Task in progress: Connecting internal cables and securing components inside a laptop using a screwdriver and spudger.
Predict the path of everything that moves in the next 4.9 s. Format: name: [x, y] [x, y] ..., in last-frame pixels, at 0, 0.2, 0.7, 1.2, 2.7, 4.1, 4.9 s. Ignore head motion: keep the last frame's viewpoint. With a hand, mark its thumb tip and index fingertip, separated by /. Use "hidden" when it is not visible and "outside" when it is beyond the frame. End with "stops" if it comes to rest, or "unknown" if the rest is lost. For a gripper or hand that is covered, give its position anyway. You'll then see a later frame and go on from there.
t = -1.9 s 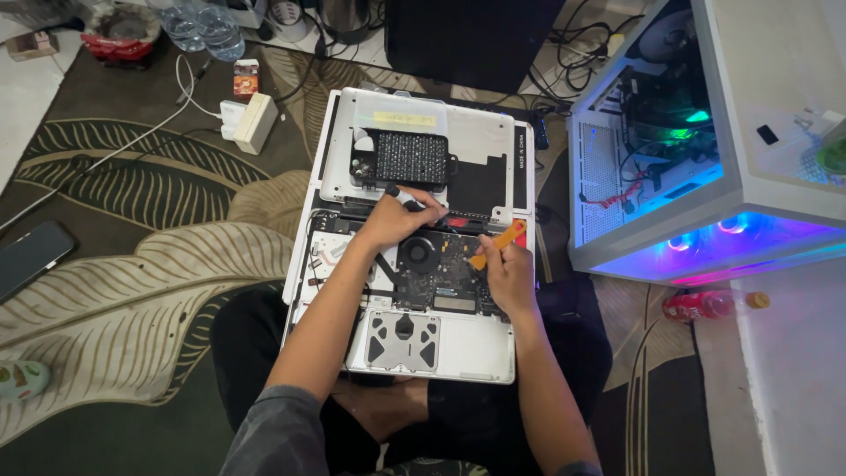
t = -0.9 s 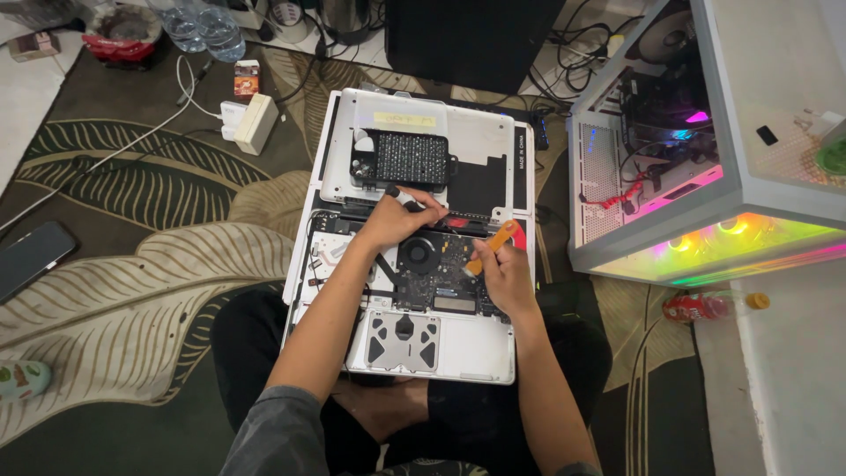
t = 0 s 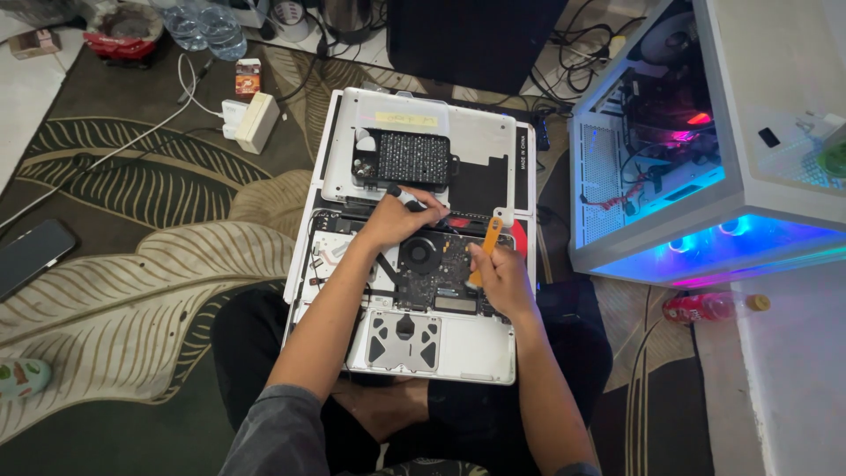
right hand: [474, 248]/[473, 274] [473, 247]/[474, 274] [468, 251]/[473, 277] [458, 248]/[456, 263] [476, 234]/[469, 253] stops

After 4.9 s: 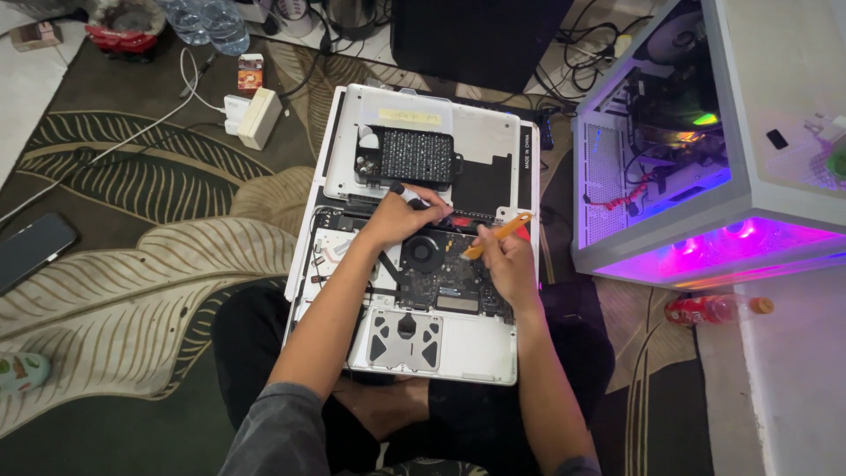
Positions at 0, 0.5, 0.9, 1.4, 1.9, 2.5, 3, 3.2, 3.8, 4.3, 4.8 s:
orange plastic spudger: [497, 237] [515, 233] [517, 232] [510, 239] [501, 238] [490, 241] stops
right hand: [484, 229]/[475, 251] [502, 221]/[491, 229] [504, 222]/[493, 236] [494, 228]/[484, 243] [486, 232]/[480, 245] [474, 235]/[467, 247] stops

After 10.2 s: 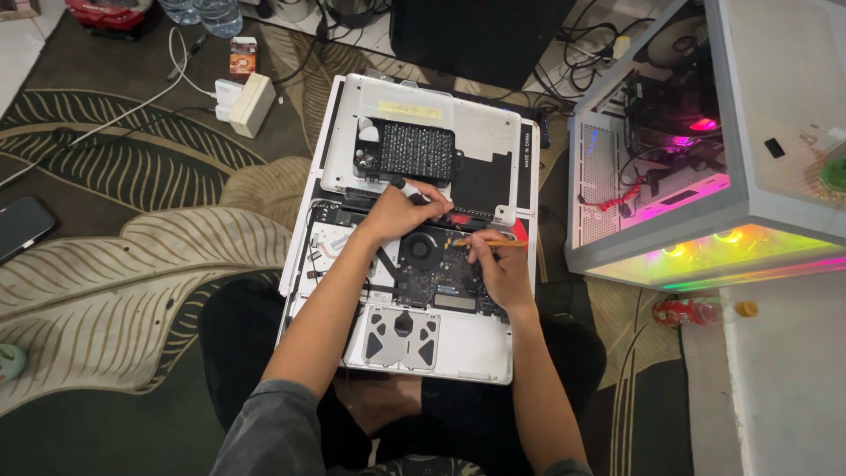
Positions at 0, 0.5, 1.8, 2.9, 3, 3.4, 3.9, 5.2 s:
black and silver screwdriver: [412, 193] [412, 193] [412, 192] [412, 191] [413, 191] [413, 191] [413, 192] [397, 160]
left hand: [442, 213]/[446, 213] [442, 214]/[446, 214] [441, 214]/[446, 214] [444, 211]/[446, 213] [443, 212]/[445, 213] [443, 212]/[446, 213] [442, 211]/[445, 212] [430, 179]/[435, 179]

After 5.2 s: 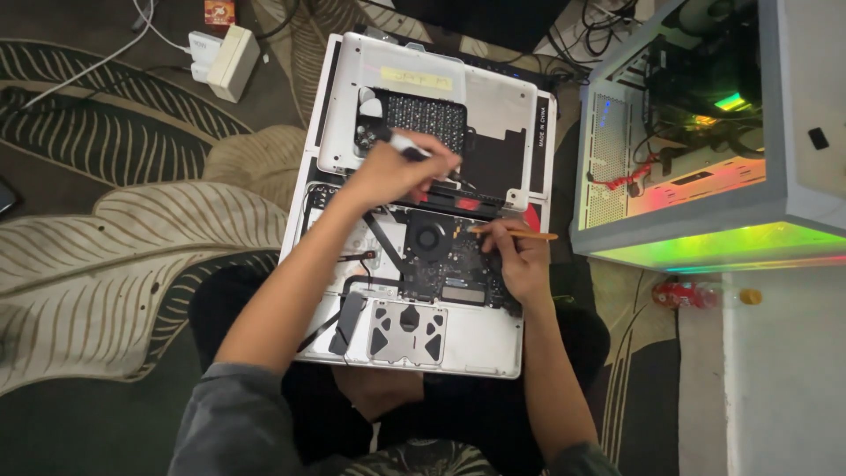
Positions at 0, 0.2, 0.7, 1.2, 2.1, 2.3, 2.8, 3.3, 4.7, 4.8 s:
orange plastic spudger: [513, 233] [502, 245] [438, 214] [426, 209] [410, 198] [404, 204] [398, 203] [398, 199] [391, 208] [391, 210]
black and silver screwdriver: [407, 147] [370, 156] [292, 207] [261, 217] [260, 331] [262, 338] [266, 344] [265, 355] [259, 337] [261, 339]
left hand: [444, 169]/[449, 168] [415, 165]/[420, 163] [339, 185]/[342, 170] [306, 186]/[312, 175] [284, 296]/[280, 312] [287, 298]/[279, 315] [292, 303]/[283, 324] [289, 307]/[281, 330] [283, 293]/[276, 319] [284, 295]/[275, 322]
right hand: [498, 226]/[483, 232] [478, 237]/[474, 230] [415, 218]/[411, 199] [405, 212]/[403, 192] [391, 207]/[395, 179] [383, 210]/[388, 193] [379, 208]/[382, 190] [378, 203]/[383, 187] [375, 200]/[377, 190] [375, 201]/[376, 192]

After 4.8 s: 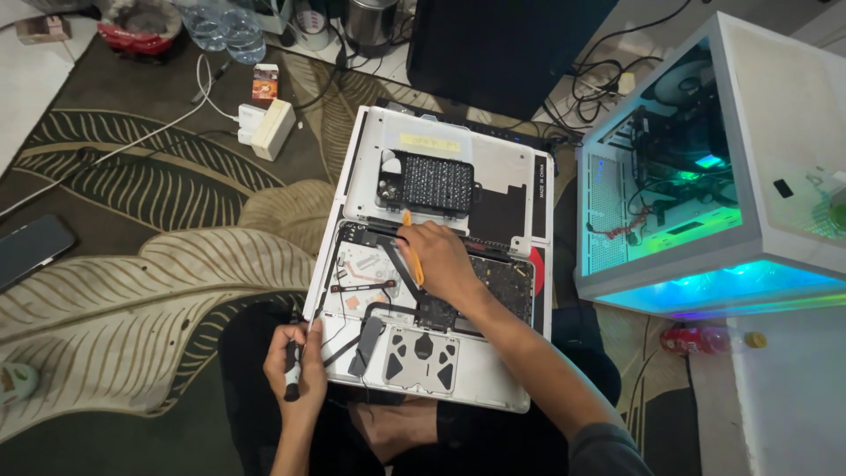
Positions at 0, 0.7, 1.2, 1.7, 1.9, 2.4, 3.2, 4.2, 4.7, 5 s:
orange plastic spudger: [414, 251] [478, 243] [507, 265] [505, 263] [505, 266] [505, 264] [506, 266] [504, 269] [509, 265] [507, 272]
black and silver screwdriver: [293, 369] [292, 309] [444, 219] [446, 224] [447, 227] [447, 232] [450, 228] [443, 222] stops
left hand: [316, 328]/[307, 353] [326, 256]/[326, 228] [490, 233]/[489, 246] [484, 242]/[481, 246] [482, 250]/[484, 247] [483, 259]/[486, 249] [480, 260]/[483, 247] [475, 257]/[476, 249] [476, 255]/[477, 247] [475, 252]/[475, 242]
right hand: [400, 243]/[401, 236] [454, 237]/[453, 226] [497, 259]/[481, 270] [495, 257]/[481, 273] [494, 257]/[483, 278] [496, 259]/[483, 272] [497, 261]/[484, 277] [492, 263]/[480, 281] [495, 261]/[486, 272] [489, 270]/[485, 271]

